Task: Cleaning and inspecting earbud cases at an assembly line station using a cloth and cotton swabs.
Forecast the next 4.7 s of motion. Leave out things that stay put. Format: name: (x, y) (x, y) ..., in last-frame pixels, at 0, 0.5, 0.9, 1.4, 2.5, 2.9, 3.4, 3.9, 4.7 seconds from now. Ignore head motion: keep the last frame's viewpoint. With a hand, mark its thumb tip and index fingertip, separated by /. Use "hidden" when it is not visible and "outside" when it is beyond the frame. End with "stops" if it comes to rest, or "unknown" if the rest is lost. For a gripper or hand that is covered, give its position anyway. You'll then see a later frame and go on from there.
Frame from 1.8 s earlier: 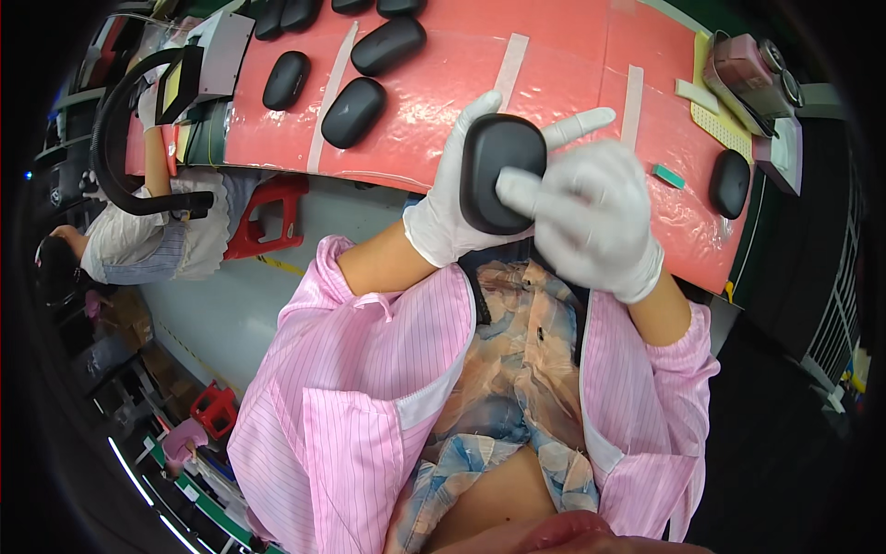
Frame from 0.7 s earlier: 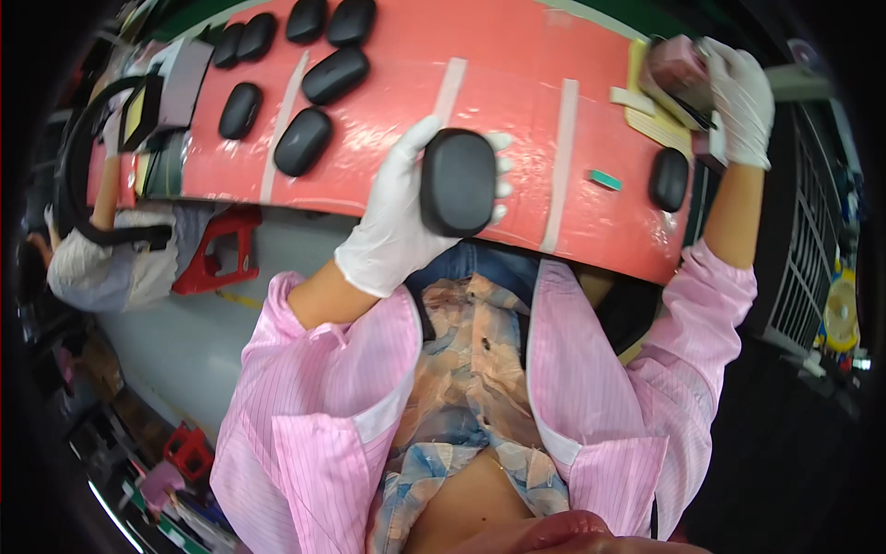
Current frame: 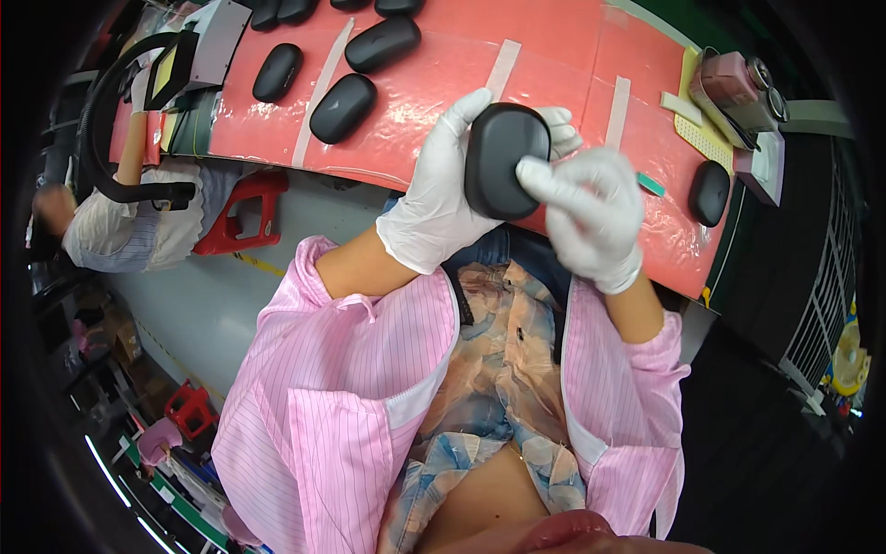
black earbud case: (507, 161) (511, 145) (597, 162) (664, 179) hidden hidden hidden hidden hidden
black earbud case: (709, 193) (709, 193) (709, 193) (696, 175) hidden hidden hidden hidden hidden
black earbud case: (343, 108) (343, 108) (343, 108) (343, 107) (558, 136) (555, 156) (564, 175) (556, 173) (287, 188)
white cleaning cloth: (533, 173) (620, 135) (620, 135) (620, 135) (620, 135) (620, 135) (620, 135) (620, 135) (551, 127)
small dark plastic film strip: hidden hidden hidden hidden hidden hidden (562, 205) (738, 236) hidden
left hand: (480, 90)/(556, 118) (446, 61)/(560, 68) (577, 160)/(569, 87) (346, 100)/(319, 67) (553, 197)/(576, 56) (555, 210)/(551, 112) (559, 243)/(555, 138) (534, 183)/(560, 141) (238, 192)/(279, 172)
right hand: (561, 195)/(528, 169) (628, 188)/(635, 149) (586, 193)/(619, 150) (662, 191)/(680, 183) (752, 286)/(806, 242) (591, 206)/(598, 122) (585, 240)/(628, 185) (731, 249)/(736, 246) (574, 136)/(564, 122)

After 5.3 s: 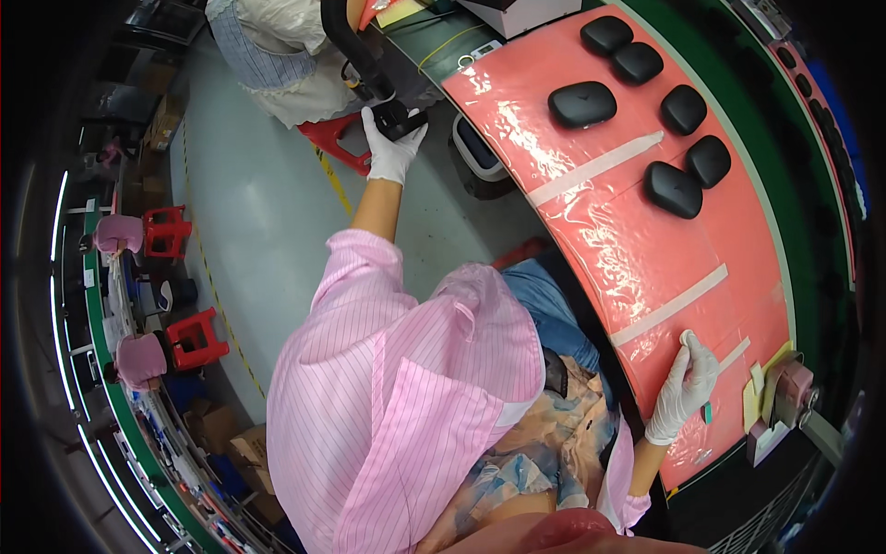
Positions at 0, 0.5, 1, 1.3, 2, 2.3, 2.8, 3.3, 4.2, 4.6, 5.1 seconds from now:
black earbud case: (400, 122) (660, 314) (688, 356) (680, 356) (677, 355) (686, 346) (682, 336) (675, 343) (688, 356) (692, 349) (699, 360)
white cleaning cloth: (688, 339) (678, 343) (691, 391) (720, 378) (719, 376) (740, 376) (689, 375) (784, 396) (735, 360) (696, 361) (687, 381)
left hand: (369, 109)/(400, 109) (674, 273)/(698, 268) (738, 330)/(722, 328) (718, 310)/(711, 331) (715, 284)/(714, 333) (712, 268)/(720, 317) (688, 313)/(692, 330) (686, 314)/(688, 333) (698, 357)/(705, 335) (667, 352)/(722, 318) (666, 360)/(736, 323)
right hand: (684, 351)/(689, 336) (674, 348)/(675, 332) (685, 385)/(690, 370) (700, 379)/(710, 361) (704, 379)/(711, 363) (730, 380)/(739, 364) (686, 380)/(693, 365) (774, 397)/(784, 384) (713, 367)/(728, 345) (681, 369)/(700, 348) (680, 386)/(695, 365)

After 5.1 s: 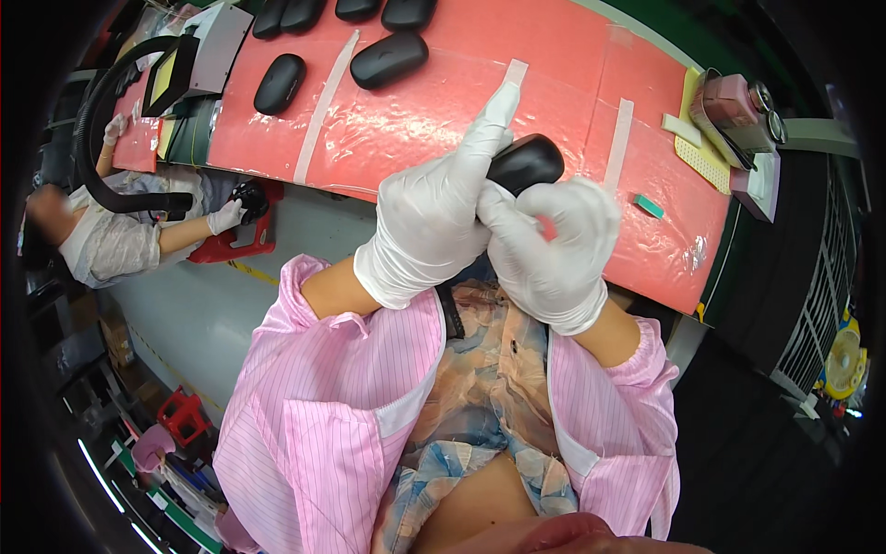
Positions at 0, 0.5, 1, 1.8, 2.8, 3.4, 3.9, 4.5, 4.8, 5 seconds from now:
black earbud case: (523, 166) (501, 181) (485, 151) (471, 172) (580, 166) (701, 213) (699, 226) (708, 205) stops
black earbud case: hidden hidden hidden hidden hidden hidden outside (477, 93) (529, 131) (554, 171)
black earbud case: hidden hidden hidden hidden hidden hidden outside (501, 39) stops
white cleaning cloth: (493, 204) (560, 118) (496, 212) (513, 222) (591, 126) stops
left hand: (503, 198)/(502, 91) (479, 147)/(514, 136) (447, 112)/(499, 122) (433, 95)/(555, 119) (573, 162)/(565, 116) outside outside (448, 102)/(492, 56) (521, 176)/(547, 93) (551, 228)/(556, 125)
right hand: (536, 209)/(507, 176) (549, 153)/(534, 119) (514, 223)/(483, 215) (551, 215)/(513, 200) (582, 185)/(623, 140) (713, 223)/(729, 211) (709, 238)/(719, 224) (683, 197)/(697, 172) (526, 194)/(558, 107) (580, 213)/(586, 131)

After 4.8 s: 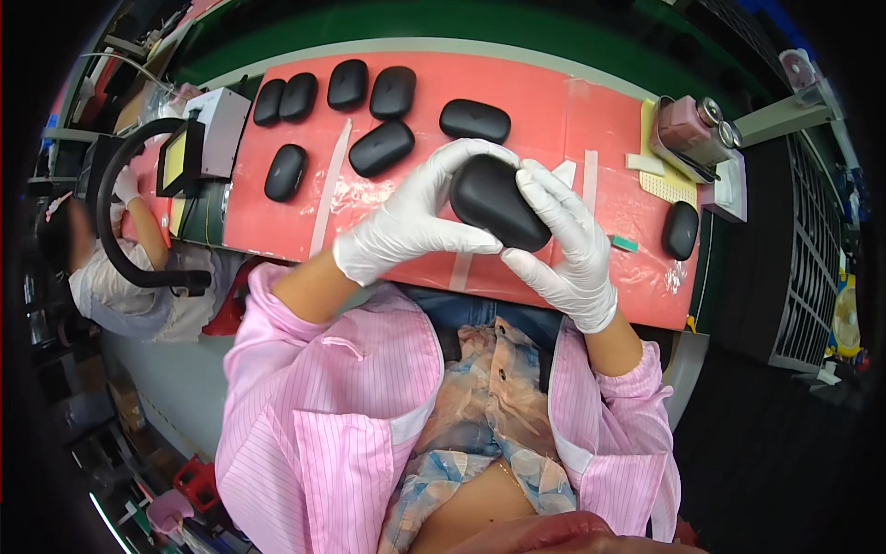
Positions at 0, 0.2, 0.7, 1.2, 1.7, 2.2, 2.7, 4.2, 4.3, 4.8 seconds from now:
black earbud case: (500, 204) (523, 235) (563, 249) (532, 279) (362, 339) (212, 282) (241, 277) (428, 243) (437, 237) (449, 238)
white cleaning cloth: (563, 175) (563, 175) (563, 175) (563, 175) (563, 175) (525, 211) (520, 224) (714, 110) (723, 107) (669, 108)
small dark plastic film strip: hidden hidden (558, 287) (697, 306) hidden hidden hidden hidden hidden hidden
left hand: (496, 244)/(510, 166) (526, 282)/(521, 194) (552, 305)/(556, 228) (526, 253)/(555, 240) (282, 336)/(402, 299) (220, 272)/(221, 271) (217, 285)/(230, 273) (344, 215)/(448, 175) (357, 209)/(455, 171) (388, 210)/(476, 166)
right hand: (506, 256)/(520, 179) (549, 265)/(546, 194) (568, 294)/(584, 272) (693, 281)/(698, 278) (568, 211)/(580, 183) (542, 218)/(529, 198) (543, 229)/(528, 213) (720, 120)/(718, 108) (726, 109)/(725, 98) (681, 130)/(667, 107)

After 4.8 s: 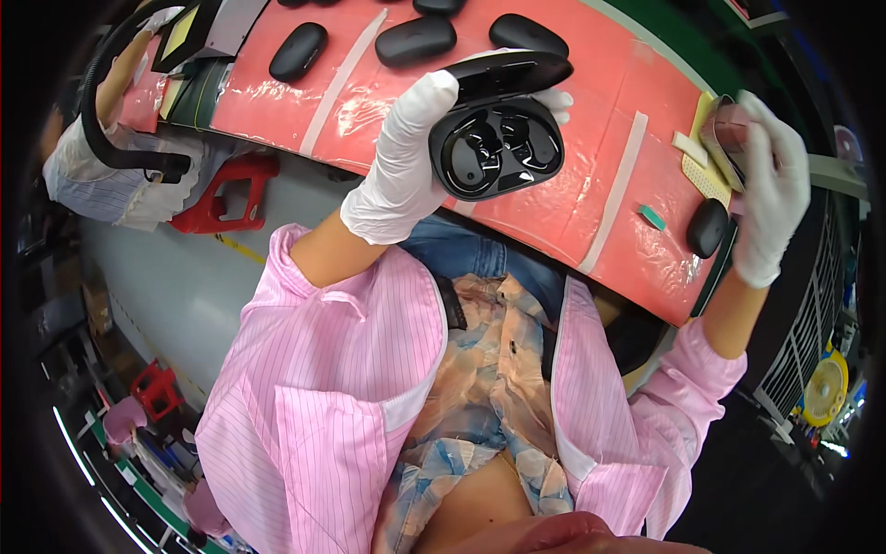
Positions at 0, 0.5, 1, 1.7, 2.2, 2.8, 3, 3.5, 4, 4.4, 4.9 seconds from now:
black earbud case: (498, 132) (492, 147) (514, 160) (531, 167) (530, 212) (528, 164) (539, 166) (534, 177) (529, 190) (534, 184) (522, 170)
white cleaning cloth: (748, 104) (526, 174) (559, 160) (630, 164) (520, 154) (639, 138) (502, 187) (612, 156) (570, 216) (575, 172) (499, 208)
left hand: (440, 69)/(546, 69) (439, 83)/(543, 79) (489, 76)/(552, 110) (474, 71)/(564, 124) (510, 96)/(572, 148) (513, 124)/(548, 138) (517, 138)/(545, 153) (543, 190)/(549, 131) (541, 210)/(549, 113) (534, 200)/(549, 101) (498, 113)/(540, 135)
right hand: (750, 130)/(743, 103) (552, 200)/(529, 177) (589, 170)/(576, 142) (632, 181)/(628, 158) (557, 177)/(524, 153) (634, 163)/(637, 136) (534, 214)/(515, 193) (617, 171)/(606, 144) (562, 190)/(557, 160) (580, 207)/(574, 163) (540, 230)/(502, 202)

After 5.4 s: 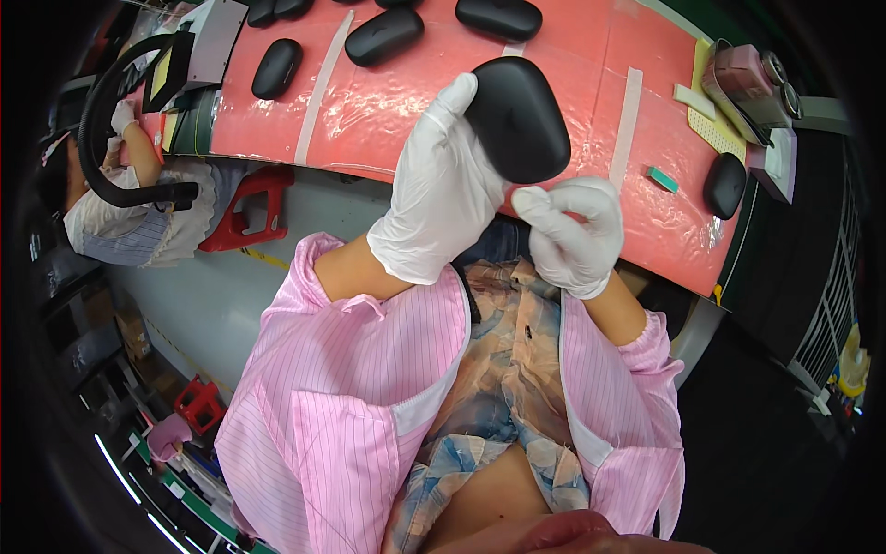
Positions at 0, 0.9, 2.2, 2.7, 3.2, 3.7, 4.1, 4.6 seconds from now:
black earbud case: (516, 119) (502, 163) (507, 114) (506, 141) (506, 147) (513, 153) (511, 149) (520, 149)
white cleaning cloth: (527, 202) (536, 124) (610, 178) (596, 161) stops
cream rectangular eraser: (694, 100) (694, 100) (694, 100) (686, 97) (508, 136) (496, 184) (499, 184) (679, 111)
left hand: (463, 77)/(513, 79) (468, 76)/(592, 109) outside/(643, 25) (475, 72)/(549, 101) (486, 87)/(538, 109) (501, 97)/(542, 124) (494, 93)/(543, 119) (502, 72)/(575, 115)
right hand: (533, 211)/(511, 204) (574, 156)/(533, 126) (618, 192)/(608, 171) (685, 104)/(687, 85) (521, 152)/(517, 137) (518, 185)/(511, 171) (516, 190)/(509, 176) (621, 143)/(628, 121)

